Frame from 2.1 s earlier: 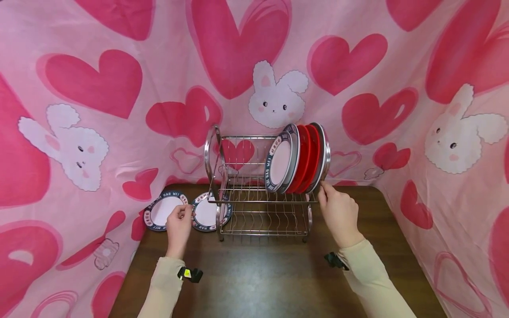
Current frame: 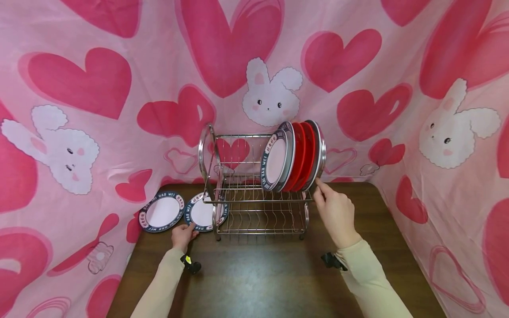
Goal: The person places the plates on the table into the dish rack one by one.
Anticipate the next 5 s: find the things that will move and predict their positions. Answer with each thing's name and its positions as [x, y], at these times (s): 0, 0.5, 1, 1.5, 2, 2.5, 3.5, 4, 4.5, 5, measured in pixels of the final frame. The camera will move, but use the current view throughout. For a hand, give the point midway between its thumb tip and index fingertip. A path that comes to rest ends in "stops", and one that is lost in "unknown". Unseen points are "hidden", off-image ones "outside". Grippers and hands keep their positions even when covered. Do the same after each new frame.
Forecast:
white plate with blue lettered rim: [206, 211] [203, 212] [197, 213] [187, 211] [182, 208] [182, 208] [179, 205] [171, 203] [161, 202] [158, 203]
left hand: [191, 228] [188, 226] [181, 226] [171, 225] [164, 225] [164, 225] [157, 222] [148, 221] [132, 220] [124, 217]

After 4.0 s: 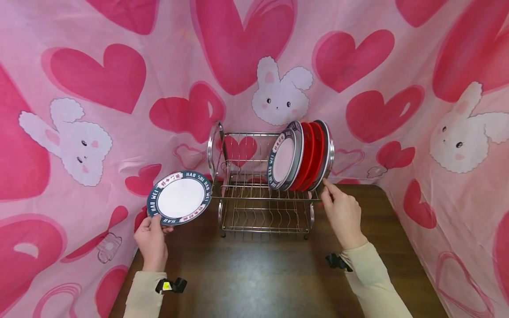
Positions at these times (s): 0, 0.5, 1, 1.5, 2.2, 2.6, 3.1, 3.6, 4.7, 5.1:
white plate with blue lettered rim: [180, 198] [171, 196] [168, 197] [174, 199] [197, 203] [210, 203] [216, 202] [223, 201] [242, 203] [245, 203]
left hand: [157, 214] [142, 213] [134, 210] [135, 210] [157, 209] [172, 208] [180, 207] [186, 207] [207, 206] [211, 208]
right hand: [327, 184] [327, 185] [328, 184] [327, 184] [327, 184] [327, 184] [333, 186] [324, 188] [279, 194] [278, 193]

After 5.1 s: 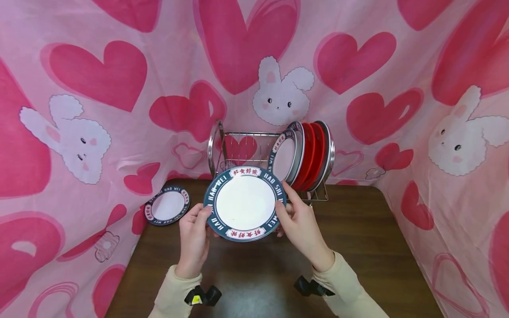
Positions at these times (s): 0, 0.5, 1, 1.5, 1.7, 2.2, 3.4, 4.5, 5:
white plate with blue lettered rim: [245, 203] [249, 197] [267, 171] [271, 148] [271, 151] [274, 158] stops
left hand: [211, 207] [214, 205] [204, 192] [210, 188] stops
right hand: [278, 194] [281, 184] [293, 157] [283, 129] [278, 129] [275, 133] [276, 135] [282, 137] [276, 140]

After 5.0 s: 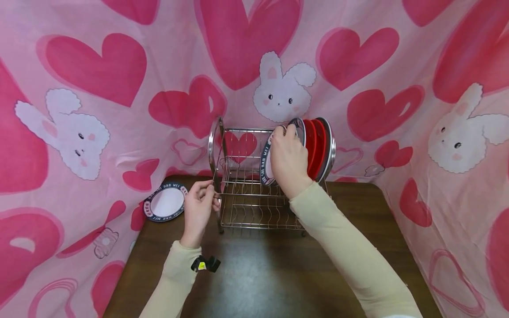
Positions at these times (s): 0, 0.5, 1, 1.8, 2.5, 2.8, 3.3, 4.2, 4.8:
left hand: [212, 185] [212, 185] [212, 186] [212, 186] [212, 186] [211, 186] [200, 192] [169, 210] [159, 223]
right hand: [278, 136] [278, 152] [291, 169] [321, 191] [331, 188] stops

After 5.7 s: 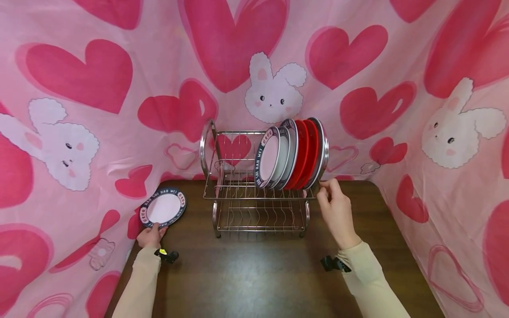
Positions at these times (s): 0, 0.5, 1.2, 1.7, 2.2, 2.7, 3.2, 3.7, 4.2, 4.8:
left hand: [154, 226] [153, 228] [151, 228] [151, 226] [152, 224] [147, 223] [145, 223] [137, 221] [126, 217] [124, 213]

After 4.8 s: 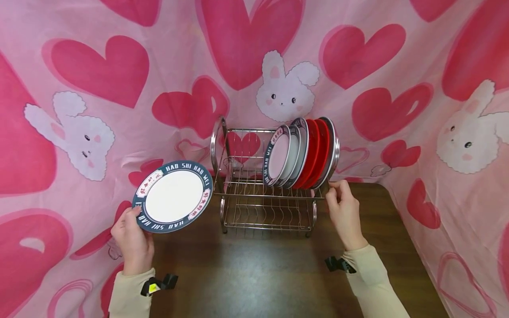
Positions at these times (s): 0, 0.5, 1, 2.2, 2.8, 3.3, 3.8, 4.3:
white plate with blue lettered rim: [173, 196] [185, 199] [206, 203] [233, 204] [256, 207] [259, 206] [259, 202] hidden
left hand: [136, 205] [146, 201] [166, 203] [196, 201] [219, 202] stops
right hand: [333, 189] [332, 188] [333, 189] [320, 190] [297, 193] [292, 194] [290, 188] unknown

